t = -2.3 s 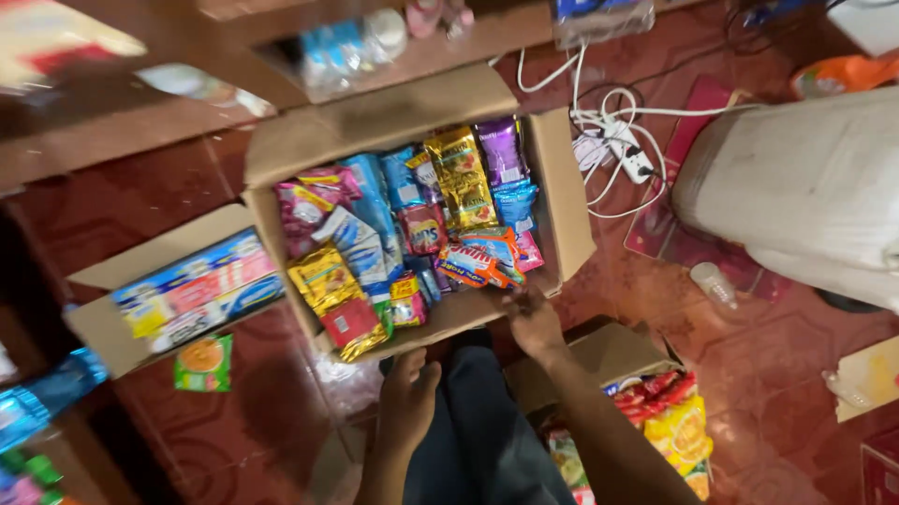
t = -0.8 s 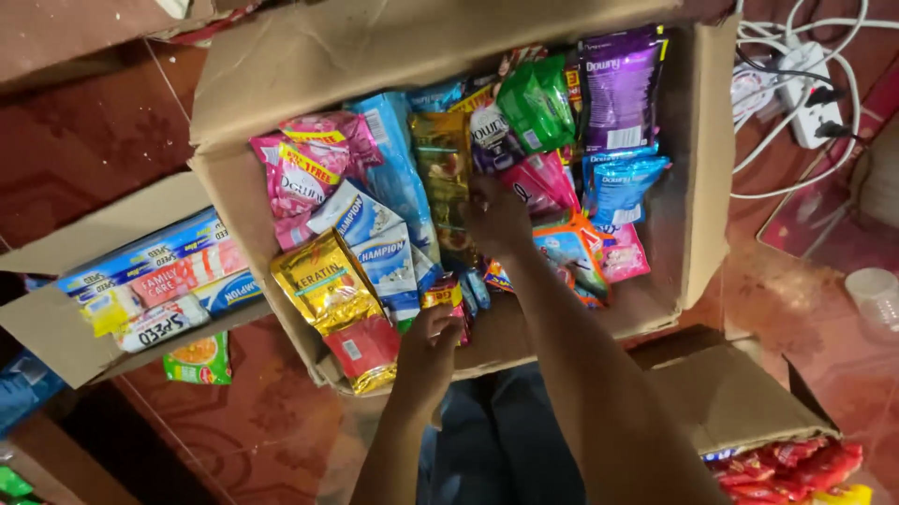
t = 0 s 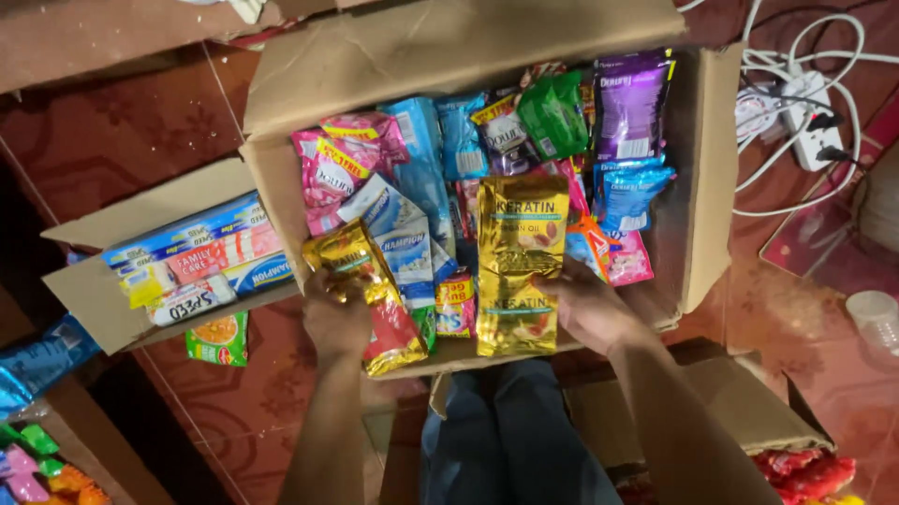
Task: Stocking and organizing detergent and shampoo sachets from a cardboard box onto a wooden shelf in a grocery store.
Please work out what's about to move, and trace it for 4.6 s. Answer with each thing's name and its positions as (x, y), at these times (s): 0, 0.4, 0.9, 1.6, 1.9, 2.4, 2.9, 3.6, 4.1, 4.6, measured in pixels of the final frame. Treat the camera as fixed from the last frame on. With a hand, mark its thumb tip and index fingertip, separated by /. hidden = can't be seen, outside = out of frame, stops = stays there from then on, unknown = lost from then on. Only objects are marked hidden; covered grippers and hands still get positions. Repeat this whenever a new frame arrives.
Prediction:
gold Keratin sachet strip: (520, 264) (515, 297) (515, 288) (500, 287) (498, 282) (497, 356) outside hidden hidden hidden
gold Keratin sachet strip with red label: (365, 297) (401, 275) (415, 274) (440, 273) (434, 275) (434, 334) (409, 358) (227, 447) outside outside
left hand: (349, 277)/(325, 266) (400, 285)/(378, 276) (399, 249)/(395, 248) (439, 275)/(430, 268) (428, 277)/(425, 271) (406, 360)/(398, 351) outside outside unknown
right hand: (538, 276)/(527, 252) (530, 305)/(517, 279) (526, 279)/(514, 269) (504, 282)/(499, 267) (505, 281)/(498, 269) (511, 349)/(509, 326) outside/(474, 469) outside unknown

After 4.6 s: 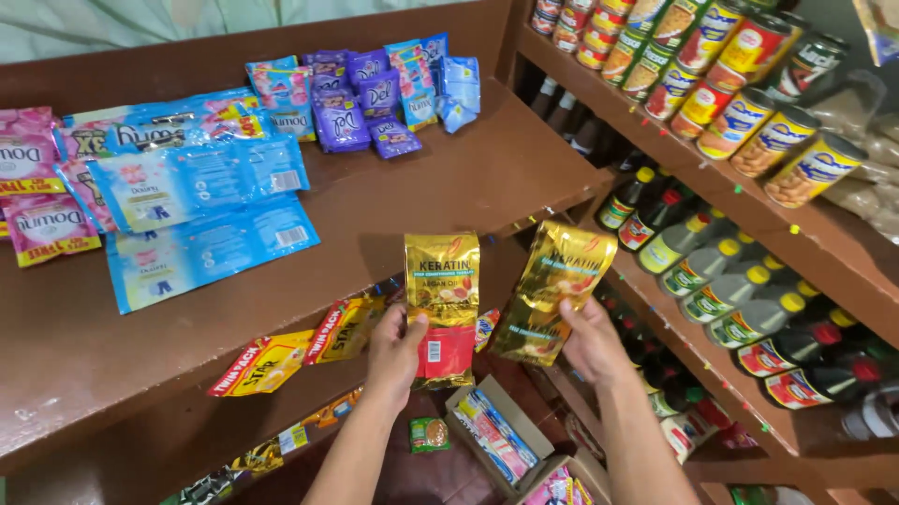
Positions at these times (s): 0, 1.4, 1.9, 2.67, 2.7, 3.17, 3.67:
gold Keratin sachet strip: (552, 292) (488, 92) (484, 99) (474, 61) stops
gold Keratin sachet strip with red label: (442, 309) (416, 187) (419, 186) (515, 70) (516, 70) (500, 84) (508, 98)
left hand: (426, 314)/(432, 307) (406, 200)/(400, 194) (411, 202)/(406, 196) (506, 82)/(503, 83) (507, 78)/(504, 77) (507, 117)/(504, 110) (491, 113)/(491, 109)
right hand: (563, 302)/(554, 283) (506, 59)/(503, 50) (506, 70)/(511, 68) (527, 74)/(526, 77) (526, 71)/(524, 73) (511, 79)/(513, 79) (511, 86)/(521, 81)

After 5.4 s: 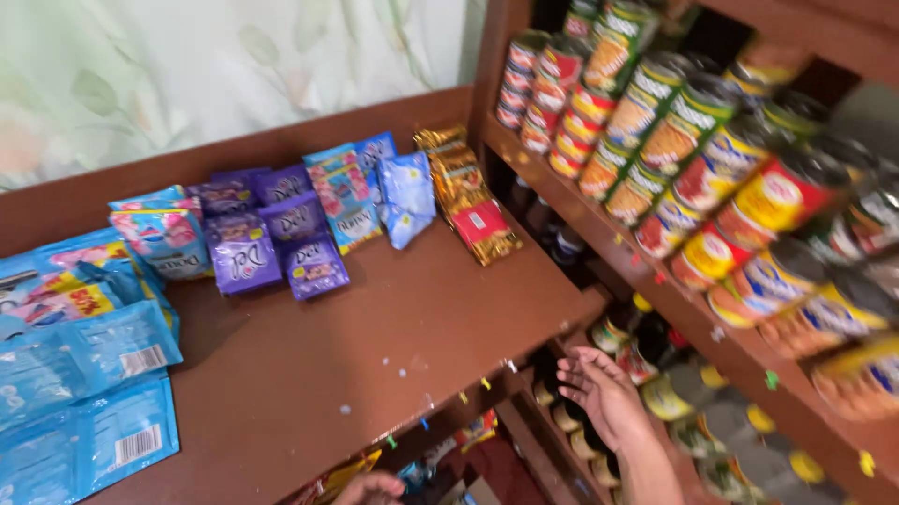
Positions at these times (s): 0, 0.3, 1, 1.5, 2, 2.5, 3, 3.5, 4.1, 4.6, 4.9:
left hand: (393, 480)/(405, 485) (446, 496)/(454, 469) outside outside outside outside outside outside outside outside outside
right hand: (587, 361)/(576, 351) (647, 482)/(639, 470) outside outside outside outside outside outside outside outside outside

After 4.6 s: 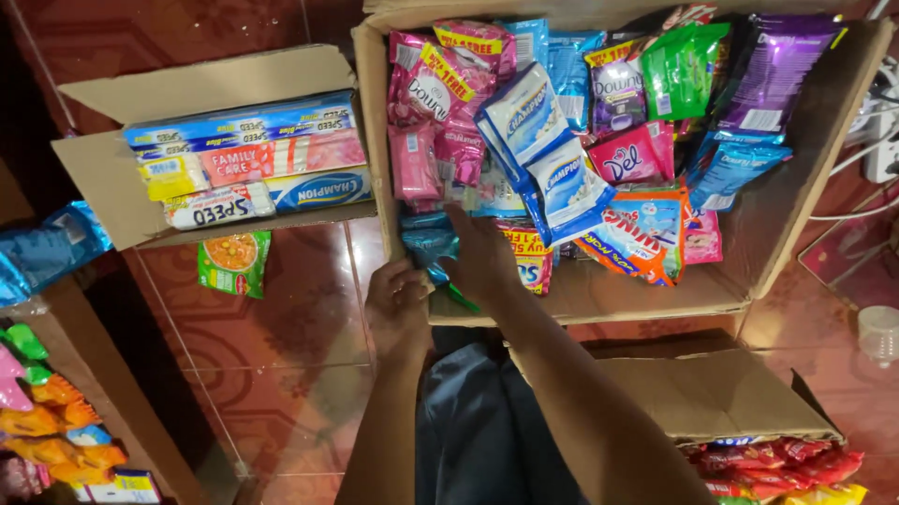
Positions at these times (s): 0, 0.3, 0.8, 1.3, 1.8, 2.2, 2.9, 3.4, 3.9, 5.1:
blue and pink Downy sachet bundle: (428, 244) (428, 233) (445, 233) (452, 316) (428, 362) (435, 363) (432, 371) (437, 373) (450, 364) (383, 310)
pink and yellow Surf sachet bundle: (527, 260) (527, 260) (527, 260) (527, 260) (527, 260) (533, 245) (576, 266) (526, 267) (509, 334) outside
left hand: (414, 281)/(407, 264) (415, 286)/(407, 272) (403, 280)/(407, 274) (430, 307)/(434, 269) (426, 350)/(435, 317) (436, 347)/(443, 327) (430, 348)/(434, 332) (436, 349)/(435, 327) (448, 350)/(425, 328) unknown
right hand: (443, 264)/(453, 209) (448, 269)/(443, 229) (476, 264)/(465, 236) (509, 384)/(524, 380) (466, 375)/(453, 324) (527, 259)/(564, 234) (574, 267)/(583, 252) (535, 258)/(539, 249) (528, 326)/(514, 317) outside

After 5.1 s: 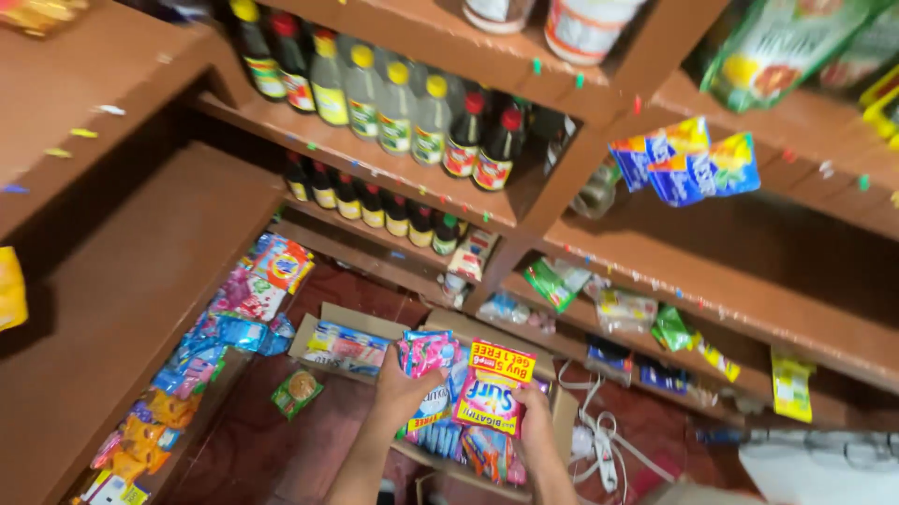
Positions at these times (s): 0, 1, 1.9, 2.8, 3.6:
blue and pink Downy sachet bundle: (428, 379) (138, 470) outside outside outside
pink and yellow Surf sachet bundle: (496, 387) (265, 390) outside outside outside
left hand: (444, 371)/(411, 344) outside/(66, 445) outside outside outside
right hand: (517, 393)/(504, 371) (275, 391)/(290, 345) outside outside outside

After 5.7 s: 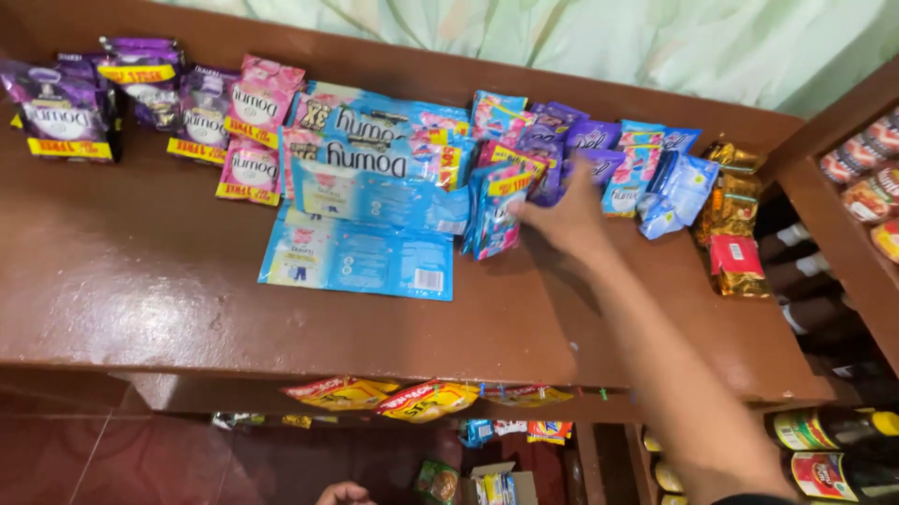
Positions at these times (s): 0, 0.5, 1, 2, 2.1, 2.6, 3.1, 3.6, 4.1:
blue and pink Downy sachet bundle: (497, 208) (520, 220) (510, 217) (513, 186) (514, 178) (551, 175) (551, 175) (551, 175) hidden
pink and yellow Surf sachet bundle: (508, 157) (508, 157) (508, 157) (591, 185) (576, 225) (522, 238) (537, 221) stops
right hand: (510, 210)/(562, 158) (496, 224)/(528, 214) (556, 170)/(542, 175) (636, 166)/(637, 174) (612, 202)/(615, 208) (548, 218)/(549, 225) (558, 217)/(563, 217) (612, 312)/(615, 311) outside

